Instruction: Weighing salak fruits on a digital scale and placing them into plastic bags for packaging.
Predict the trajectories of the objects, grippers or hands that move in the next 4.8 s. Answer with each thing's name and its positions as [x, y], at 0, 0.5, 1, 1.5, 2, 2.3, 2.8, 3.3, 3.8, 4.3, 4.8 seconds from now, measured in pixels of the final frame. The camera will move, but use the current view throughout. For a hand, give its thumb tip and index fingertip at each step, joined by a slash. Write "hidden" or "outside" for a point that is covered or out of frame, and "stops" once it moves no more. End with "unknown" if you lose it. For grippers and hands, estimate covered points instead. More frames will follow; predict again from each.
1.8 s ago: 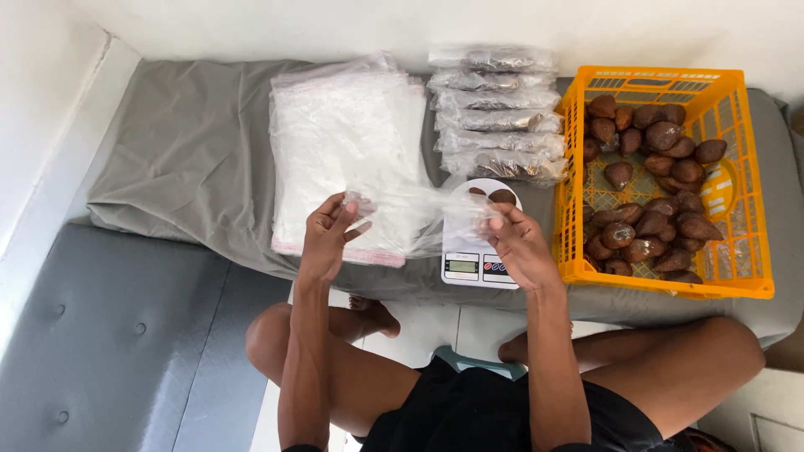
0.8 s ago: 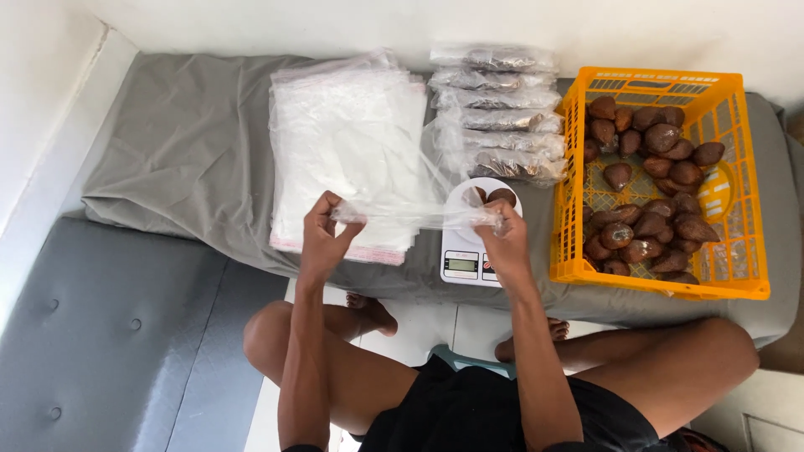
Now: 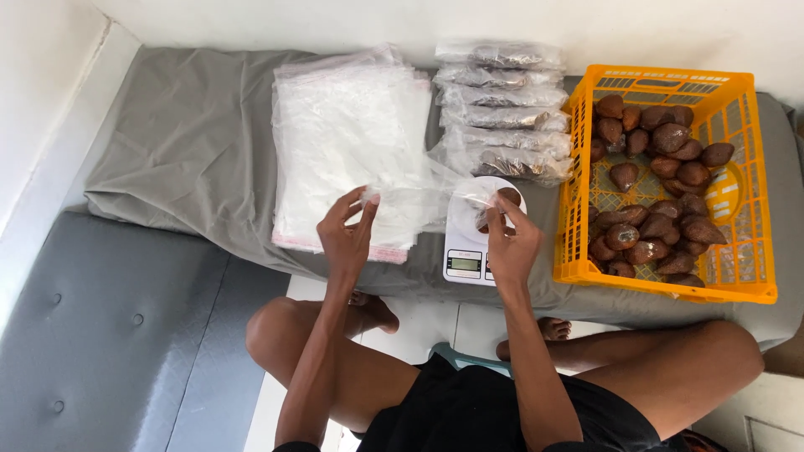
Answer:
clear plastic bag: [430, 195] [434, 231] [426, 231] [433, 218] [436, 199] [433, 189] [443, 204] [440, 233] [428, 223] [415, 228] [446, 196]
left hand: [376, 198]/[368, 187] [385, 208]/[387, 211] [351, 203]/[360, 202] [395, 235]/[366, 191] [369, 203]/[360, 184] [379, 208]/[363, 193] [385, 203]/[382, 190] [370, 209]/[372, 214] [352, 204]/[352, 220] [359, 204]/[350, 226] [372, 198]/[347, 200]
right hand: [492, 209]/[495, 194] [489, 219]/[478, 214] [496, 224]/[479, 221] [472, 249]/[482, 225] [504, 210]/[503, 201] [490, 210]/[508, 192] [495, 208]/[507, 189] [505, 228]/[494, 216] [516, 206]/[502, 217] [484, 236]/[464, 204] [511, 208]/[525, 177]

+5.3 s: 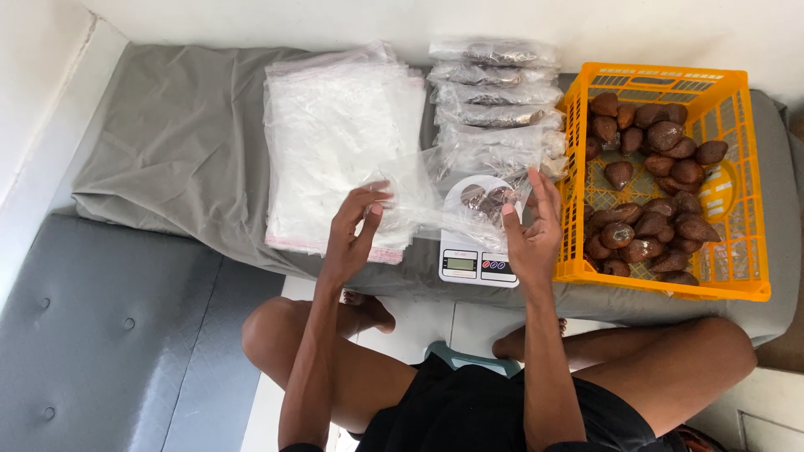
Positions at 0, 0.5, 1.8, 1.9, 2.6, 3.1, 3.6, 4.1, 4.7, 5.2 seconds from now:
clear plastic bag: [446, 195] [441, 196] [438, 179] [437, 178] [438, 192] [439, 240] [432, 229] [427, 217] [447, 200] [445, 200]
left hand: [377, 204]/[390, 193] [381, 224]/[348, 160] [378, 197]/[338, 176] [378, 198]/[354, 188] [386, 204]/[374, 183] [384, 219]/[392, 214] [362, 214]/[366, 212] [366, 204]/[361, 232] [382, 207]/[376, 188] [388, 211]/[365, 170]
right hand: [508, 208]/[534, 172] [506, 217]/[537, 172] [502, 207]/[515, 190] [493, 208]/[514, 189] [496, 207]/[502, 189] [499, 222]/[489, 217] [509, 220]/[501, 223] [478, 220]/[505, 187] [499, 218]/[516, 180] [499, 225]/[522, 179]

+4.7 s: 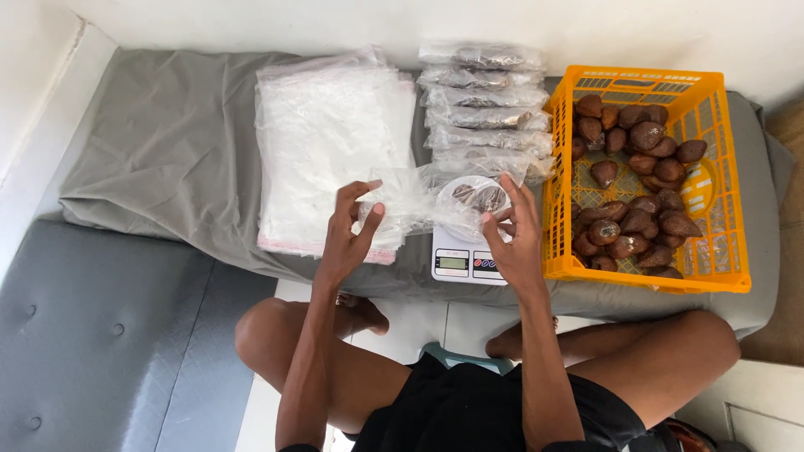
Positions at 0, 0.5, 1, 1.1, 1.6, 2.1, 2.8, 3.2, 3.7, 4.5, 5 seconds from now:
clear plastic bag: [440, 198] [438, 198] [436, 204] [434, 202] [439, 188] [437, 177] [434, 189] [437, 228] [433, 232] [422, 216] [425, 184]
left hand: [376, 205]/[370, 187] [382, 209]/[359, 169] [401, 226]/[351, 160] [394, 223]/[352, 161] [386, 207]/[351, 169] [389, 205]/[369, 184] [389, 207]/[383, 191] [380, 215]/[392, 211] [365, 212]/[376, 210] [370, 207]/[345, 178] [359, 194]/[383, 178]
right hand: [490, 216]/[507, 178] [491, 222]/[513, 176] [464, 251]/[517, 171] [467, 247]/[515, 170] [488, 219]/[498, 185] [491, 211]/[514, 187] [479, 206]/[488, 188] [496, 216]/[484, 213] [506, 214]/[500, 219] [478, 211]/[508, 200] [496, 208]/[507, 184]

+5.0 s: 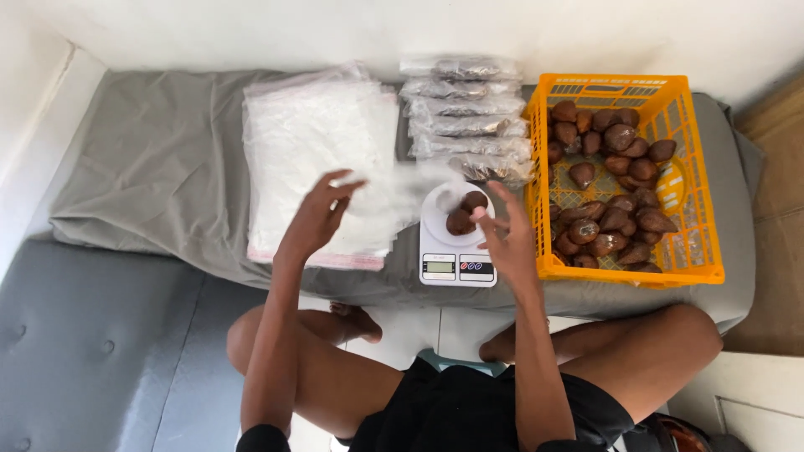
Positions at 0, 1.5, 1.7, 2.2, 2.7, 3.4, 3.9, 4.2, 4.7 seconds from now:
clear plastic bag: [408, 188] [380, 195] [378, 197] [379, 192] [378, 196] [370, 204] [363, 203] [357, 197] [367, 207]
brown salak fruit: [460, 222] [424, 218] [402, 213] [364, 204] [359, 203] [353, 214] [350, 209] [340, 204] [345, 215]
left hand: [346, 201]/[368, 185] [354, 223]/[346, 184] [353, 225]/[345, 186] [352, 225]/[344, 180] [349, 227]/[342, 179] [340, 235]/[332, 186] [344, 230]/[327, 178] [338, 220]/[311, 174] [340, 229]/[323, 186]
right hand: [477, 209]/[487, 186] [425, 224]/[435, 205] [393, 228]/[419, 206] [360, 221]/[373, 196] [351, 213]/[352, 196] [340, 215]/[352, 206] [348, 202]/[349, 201] [350, 205]/[335, 196] [426, 207]/[426, 186]

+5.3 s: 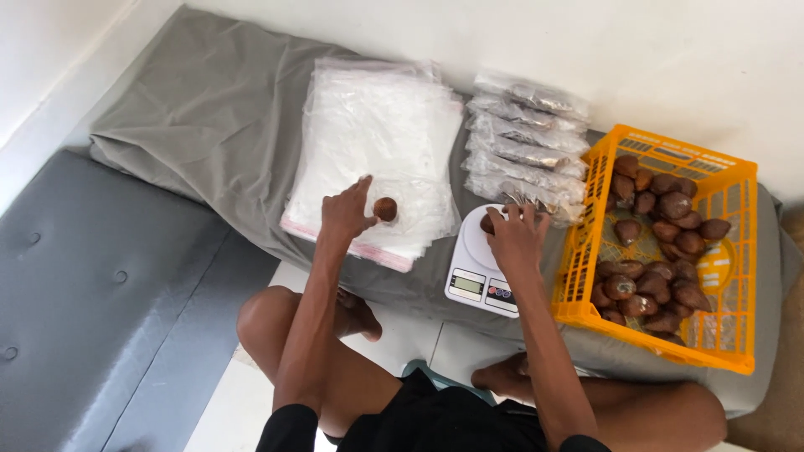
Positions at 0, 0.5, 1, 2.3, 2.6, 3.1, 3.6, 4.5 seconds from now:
brown salak fruit: [490, 223] [464, 203] [407, 202] [407, 211] stops
brown salak fruit: [519, 232] [519, 232] [519, 232] [516, 230] [514, 230] [455, 212] [427, 209] [428, 209]
left hand: [375, 223]/[370, 177] [377, 220]/[373, 179] [376, 222]/[375, 180] [375, 225]/[379, 182] [374, 226]/[377, 182] [374, 226]/[376, 183] [377, 224]/[378, 184] [384, 208]/[362, 211]
right hand: [490, 234]/[492, 213] [456, 211]/[473, 191] [404, 215]/[414, 191] [522, 246]/[518, 218] [514, 244]/[524, 223] [450, 228]/[465, 205] [432, 219]/[428, 203] [427, 206]/[454, 197]

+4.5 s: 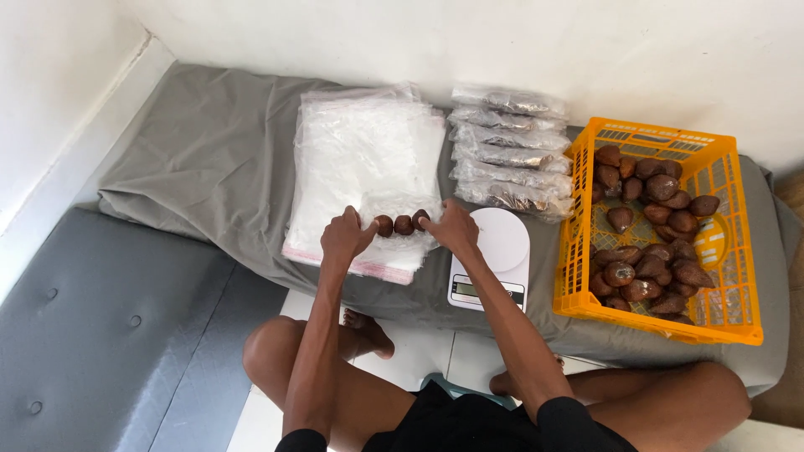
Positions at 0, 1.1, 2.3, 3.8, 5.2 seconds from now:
clear plastic bag: [402, 223] [404, 228] [397, 213] [408, 223] [421, 230]
brown salak fruit: [383, 226] [383, 225] [383, 216] [386, 210] [398, 218]
brown salak fruit: [403, 225] [402, 228] [404, 212] [408, 209] [414, 217]
left hand: [379, 224]/[358, 230] [381, 220]/[365, 211] [370, 223]/[351, 219] [348, 219]/[344, 213] [391, 232]/[379, 228]
right hand: [420, 217]/[445, 205] [432, 219]/[444, 220] [427, 238]/[437, 228] [472, 232]/[476, 231] [457, 242]/[467, 243]

